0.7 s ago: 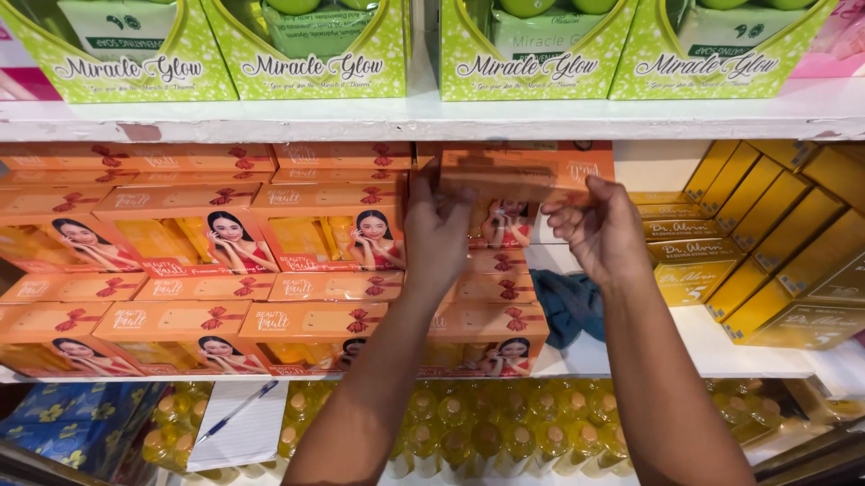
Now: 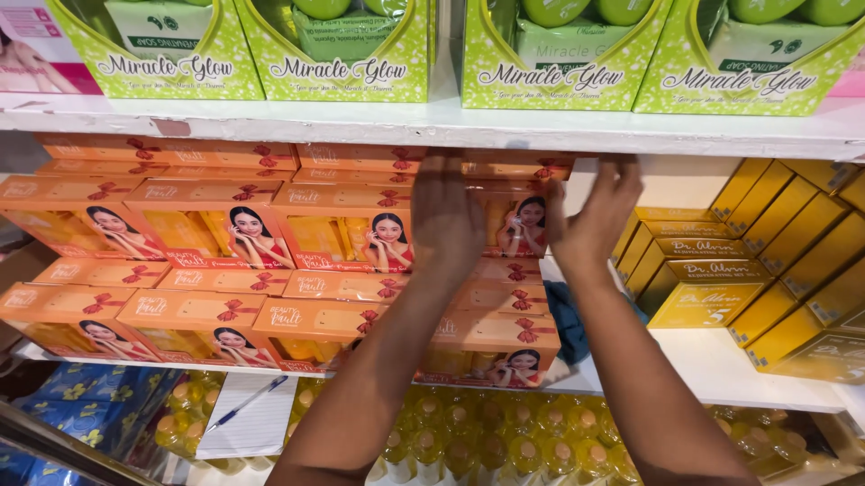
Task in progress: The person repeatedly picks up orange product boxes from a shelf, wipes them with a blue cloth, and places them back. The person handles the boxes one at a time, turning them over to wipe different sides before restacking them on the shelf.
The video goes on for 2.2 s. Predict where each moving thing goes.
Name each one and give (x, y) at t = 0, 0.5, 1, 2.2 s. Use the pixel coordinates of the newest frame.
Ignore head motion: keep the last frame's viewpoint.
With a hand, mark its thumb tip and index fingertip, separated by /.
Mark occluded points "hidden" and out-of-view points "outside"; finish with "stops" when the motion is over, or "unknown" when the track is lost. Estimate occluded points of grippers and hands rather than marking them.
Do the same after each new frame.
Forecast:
orange Beauty Vault box: (497, 216) (497, 217) (498, 224) (410, 266)
left hand: (470, 196)/(454, 156) (501, 210)/(462, 158) (495, 202)/(460, 155) (336, 336)/(305, 278)
right hand: (557, 176)/(607, 155) (515, 205)/(549, 160) (514, 210)/(544, 169) (348, 350)/(354, 288)

